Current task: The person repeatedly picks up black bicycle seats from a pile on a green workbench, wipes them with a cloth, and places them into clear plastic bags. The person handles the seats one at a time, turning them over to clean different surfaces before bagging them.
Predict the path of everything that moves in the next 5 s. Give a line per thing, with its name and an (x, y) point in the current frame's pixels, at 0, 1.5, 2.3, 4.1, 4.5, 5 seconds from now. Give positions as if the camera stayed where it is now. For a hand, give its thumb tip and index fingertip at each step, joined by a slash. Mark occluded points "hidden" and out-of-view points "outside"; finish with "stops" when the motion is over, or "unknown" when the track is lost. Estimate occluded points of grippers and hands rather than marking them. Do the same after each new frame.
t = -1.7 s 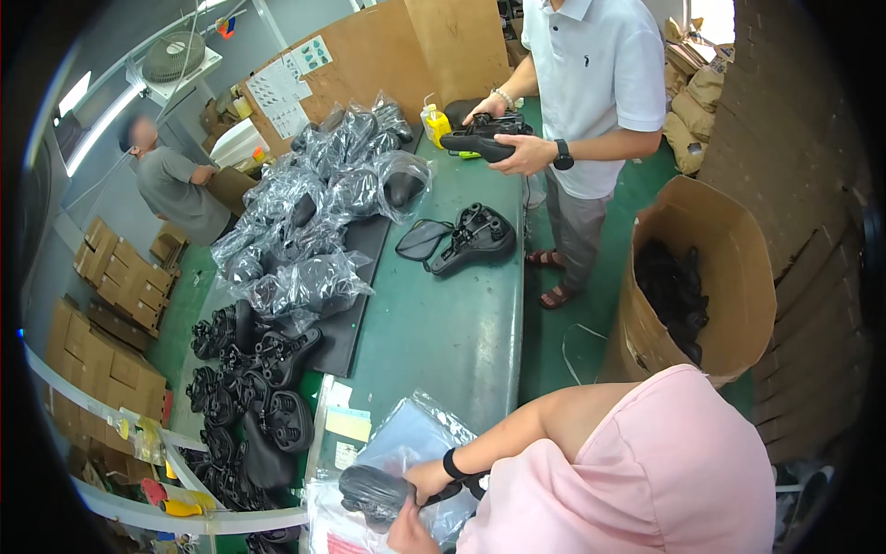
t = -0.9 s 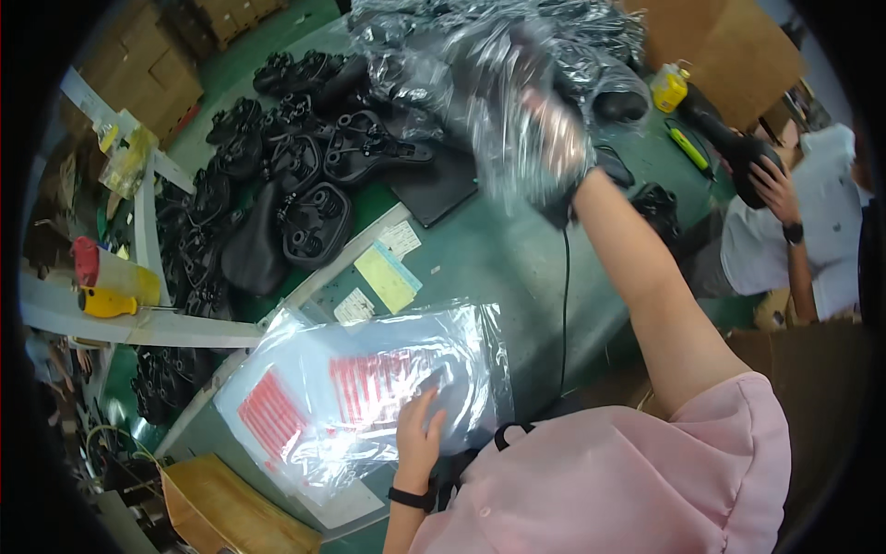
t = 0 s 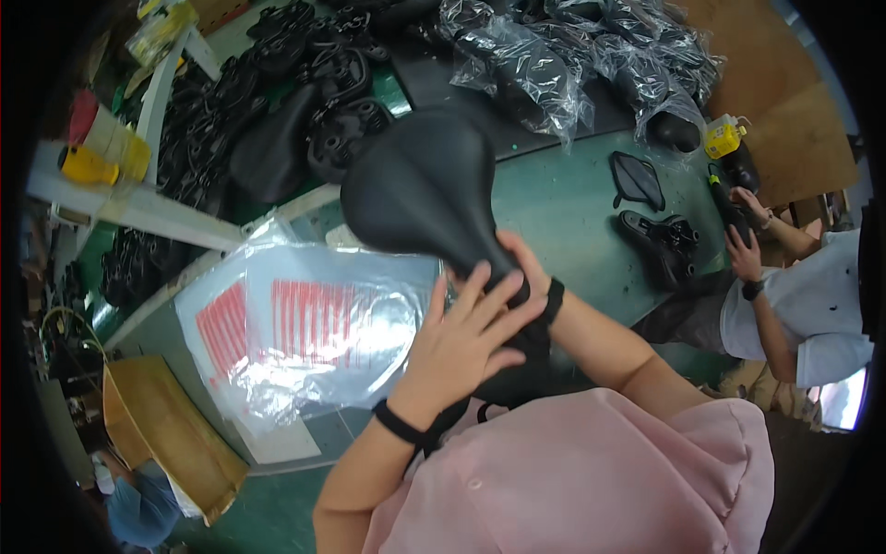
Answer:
black bicycle seat: (426, 194) (418, 271) (360, 334) hidden hidden hidden
clear plastic bag: (346, 319) (341, 338) (329, 353) hidden hidden hidden
black bicycle seat: (346, 136) (346, 136) (346, 136) (381, 270) (408, 370) (437, 440)
left hand: (518, 362)/(537, 305) (364, 327)/(353, 328) (315, 363)/(314, 344) (355, 310)/(340, 284) (371, 370)/(379, 346) (383, 323)/(392, 319)
right hand: (498, 225)/(455, 258) (455, 341)/(464, 301) (424, 362)/(408, 326) (405, 286)/(414, 276) (481, 254)/(462, 250) (522, 435)/(497, 415)

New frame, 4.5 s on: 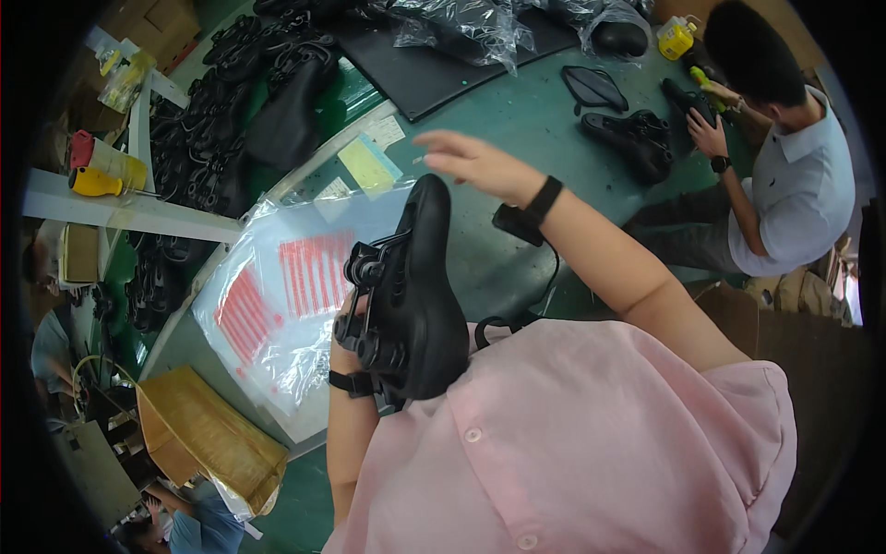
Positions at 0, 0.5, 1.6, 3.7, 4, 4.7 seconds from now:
black bicycle seat: (408, 298) (436, 337) (482, 194) (418, 82) (447, 33) (535, 37)
clear plastic bag: (325, 270) (325, 270) (370, 272) (434, 102) (458, 36) (541, 40)
black bicycle seat: hidden hidden (610, 166) (610, 166) (610, 166) (448, 138)
clear plastic bag: hidden hidden hidden (372, 257) (372, 257) (336, 272)
left hand: (373, 304)/(378, 282) (376, 259)/(386, 256) (372, 275)/(367, 287) (424, 273)/(422, 256) (460, 300)/(442, 262) (373, 280)/(374, 296)
right hand: (433, 156)/(420, 162) (528, 330)/(503, 323) (499, 238)/(491, 218) (457, 114)/(449, 103) (457, 67)/(449, 52) (526, 106)/(520, 102)

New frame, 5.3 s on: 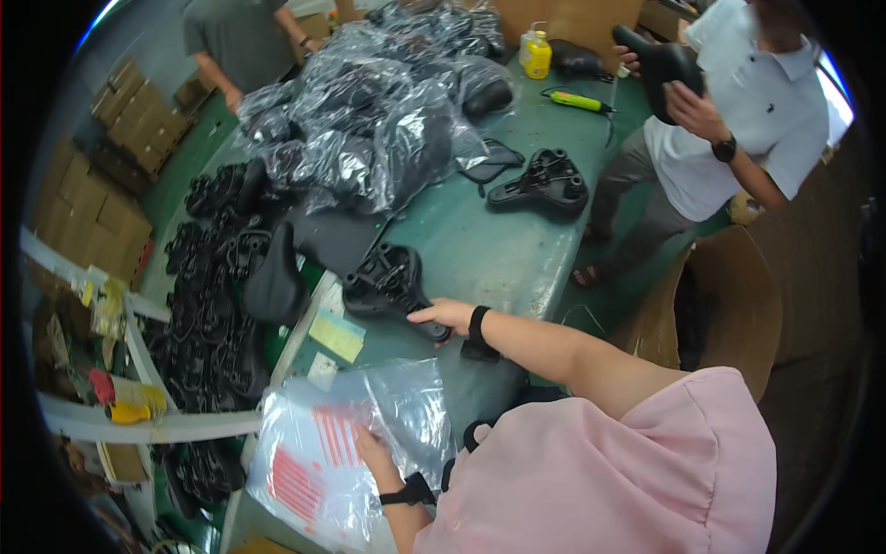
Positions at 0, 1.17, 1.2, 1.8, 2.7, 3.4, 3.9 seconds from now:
black bicycle seat: (390, 288) (374, 378) (374, 385) (379, 401) (405, 403) stops
clear plastic bag: (377, 422) (397, 430) (398, 434) (385, 438) stops
left hand: (360, 426)/(376, 439) (333, 442)/(340, 436) (333, 442)/(339, 436) (344, 436)/(340, 425) (396, 447)/(406, 448) (422, 426)/(417, 428) (416, 424)/(432, 429)
right hand: (409, 319)/(414, 319) (414, 403)/(393, 367) (414, 407)/(391, 372) (432, 429)/(396, 393) (440, 381)/(439, 380) (418, 390)/(435, 398) (423, 390)/(434, 392)

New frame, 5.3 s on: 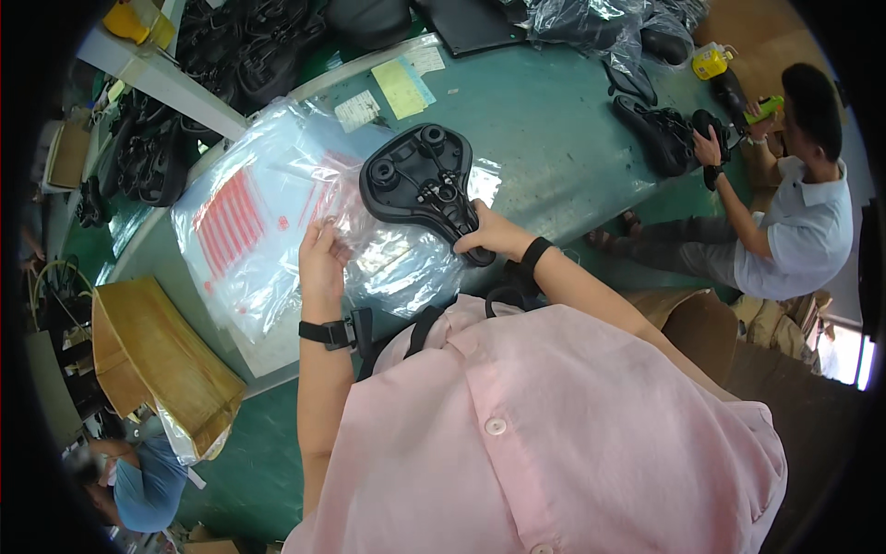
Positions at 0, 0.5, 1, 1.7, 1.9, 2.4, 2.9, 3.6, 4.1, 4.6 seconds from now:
black bicycle seat: (422, 187) (407, 168) (358, 218) (403, 138) (430, 141) (555, 5) (580, 13) stops
clear plastic bag: (395, 242) (384, 238) (377, 215) (395, 107) (423, 120) (560, 41) (586, 18) stops
black bicycle seat: (368, 18) (368, 18) (368, 18) (368, 18) (368, 18) (368, 18) (366, 20) (457, 154) (463, 169) (471, 149)
clear plastic bag: hidden hidden hidden (373, 124) (373, 124) (373, 124) (373, 124) (314, 205) (317, 212) (321, 210)
left hand: (328, 221)/(334, 219) (307, 214)/(325, 212) (332, 207)/(337, 189) (377, 185)/(390, 158) (375, 166)/(385, 154) (495, 158)/(497, 116) (357, 259)/(333, 225) (366, 231)/(362, 219) (387, 248)/(382, 210) (386, 227)/(381, 216)
right hand: (452, 238)/(462, 221) (461, 234)/(432, 228) (427, 232)/(408, 199) (454, 157)/(442, 151) (495, 155)/(471, 158) (564, 8)/(562, 5) (402, 8)/outside (504, 168)/(471, 189) (494, 197)/(484, 201) (507, 178)/(482, 194)

